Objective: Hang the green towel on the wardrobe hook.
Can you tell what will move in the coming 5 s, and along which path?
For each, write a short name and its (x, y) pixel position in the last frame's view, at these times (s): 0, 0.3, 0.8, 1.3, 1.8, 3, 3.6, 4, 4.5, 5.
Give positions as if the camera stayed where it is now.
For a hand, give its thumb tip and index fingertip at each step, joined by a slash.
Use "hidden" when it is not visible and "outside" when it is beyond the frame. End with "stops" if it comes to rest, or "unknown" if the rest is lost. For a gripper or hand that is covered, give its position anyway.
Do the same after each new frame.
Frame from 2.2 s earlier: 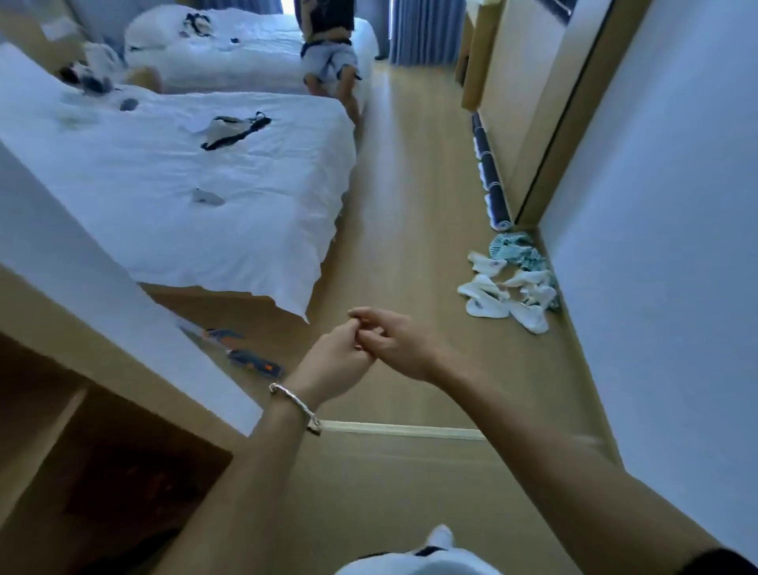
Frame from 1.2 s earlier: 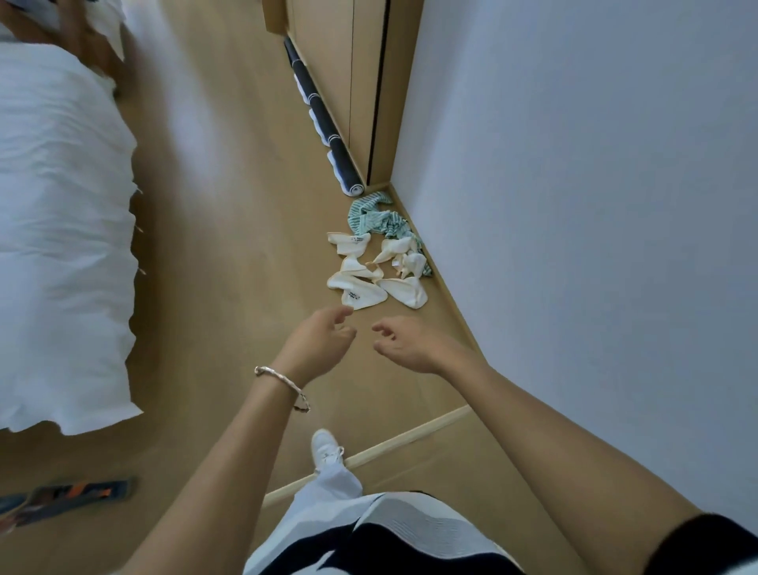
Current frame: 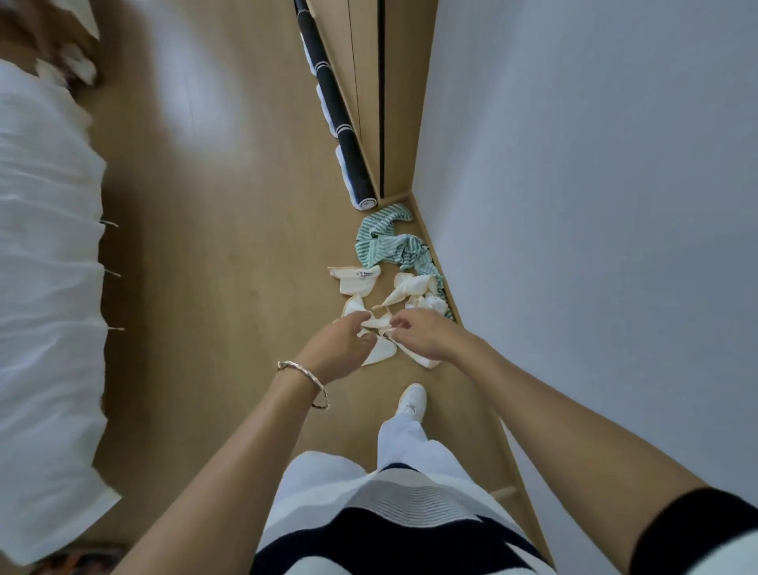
green and white striped towel: (431, 274) (431, 274) (431, 274) (431, 274) (431, 274) (437, 273) (438, 275) (444, 240) (409, 191) (406, 196)
cream cloth with orange trim: (417, 353) (417, 353) (417, 353) (417, 353) (417, 353) (413, 311) stops
left hand: (372, 332)/(371, 311) (381, 292)/(378, 277) (375, 267)/(379, 262) (378, 300)/(381, 295) (374, 340)/(366, 323) (412, 308)/(405, 311) (416, 277)/(423, 270) (433, 212)/(439, 193) (437, 89)/(426, 111) (423, 94)/(443, 73)
right hand: (394, 329)/(389, 319) (400, 291)/(394, 288) (394, 270)/(391, 273) (410, 297)/(406, 303) (418, 335)/(427, 324) (437, 324)/(439, 324) (443, 271)/(447, 273) (440, 197)/(436, 198) (465, 73)/(447, 81) (446, 83)/(450, 95)

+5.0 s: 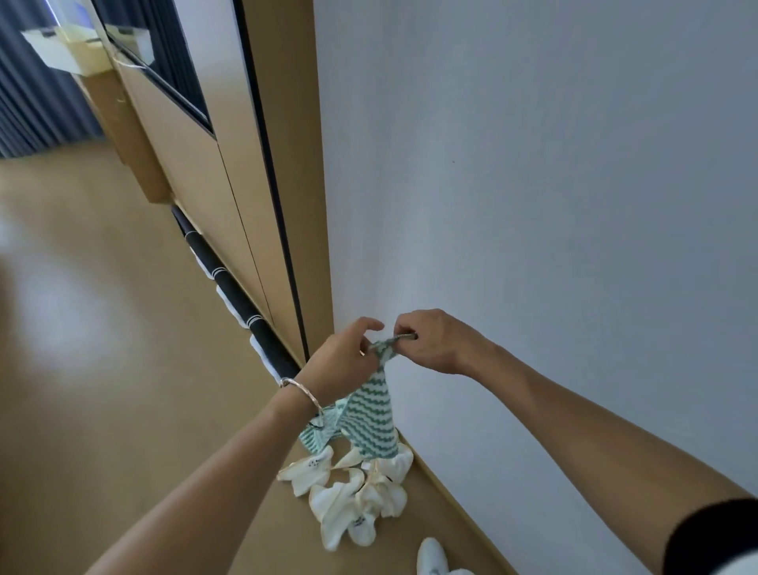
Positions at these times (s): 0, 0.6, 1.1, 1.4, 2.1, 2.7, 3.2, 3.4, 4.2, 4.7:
green and white striped towel: (371, 409) (518, 492) outside outside hidden hidden hidden hidden hidden hidden
left hand: (377, 347)/(385, 326) (518, 428)/(515, 440) outside outside unknown
right hand: (394, 339)/(400, 346) (547, 457)/(552, 459) outside outside unknown

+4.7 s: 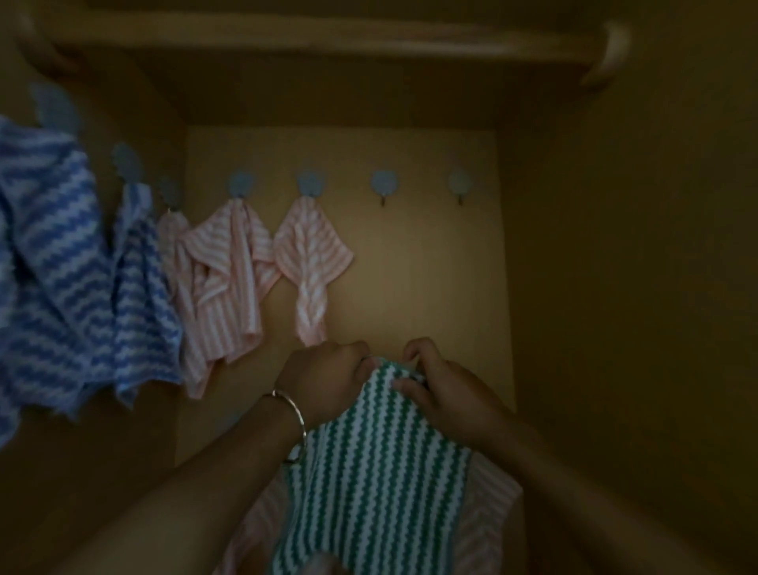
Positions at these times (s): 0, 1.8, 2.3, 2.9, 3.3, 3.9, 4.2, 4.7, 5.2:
green and white striped towel: (377, 474) (389, 278) (389, 278) (389, 278) hidden hidden hidden hidden hidden
left hand: (379, 352)/(366, 362) (384, 322)/(384, 297) (356, 464)/(350, 415) outside outside unknown

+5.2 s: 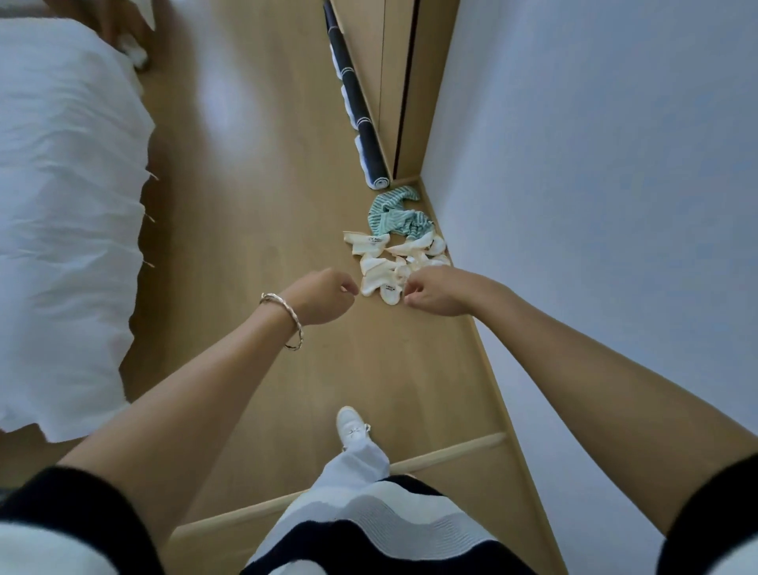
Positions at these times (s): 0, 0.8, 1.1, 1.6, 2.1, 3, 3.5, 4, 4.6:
green and white striped towel: (412, 223) (412, 223) (412, 223) (412, 223) (412, 223) (417, 223) (396, 188) (408, 122) (459, 8)
left hand: (347, 290)/(357, 290) (419, 105)/(422, 111) (413, 101)/(413, 105) (393, 141)/(397, 145) (388, 203)/(392, 205) (396, 238)/(398, 239) (397, 191)/(398, 192) (411, 92)/(415, 101) outside
right hand: (407, 297)/(408, 304) (458, 106)/(453, 120) (433, 110)/(425, 123) (415, 141)/(410, 148) (414, 206)/(411, 209) (417, 229)/(416, 231) (393, 190)/(390, 193) (418, 100)/(411, 93) outside

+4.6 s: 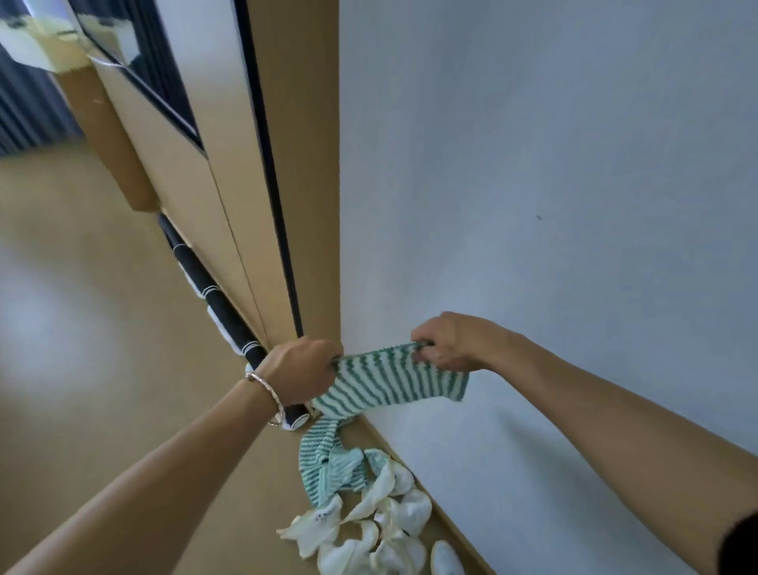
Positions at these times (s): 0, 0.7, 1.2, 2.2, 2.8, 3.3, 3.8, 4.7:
green and white striped towel: (388, 377) outside hidden hidden hidden hidden hidden hidden
left hand: (329, 358)/(326, 371) (641, 436)/(649, 469) unknown
right hand: (410, 354)/(424, 356) outside unknown

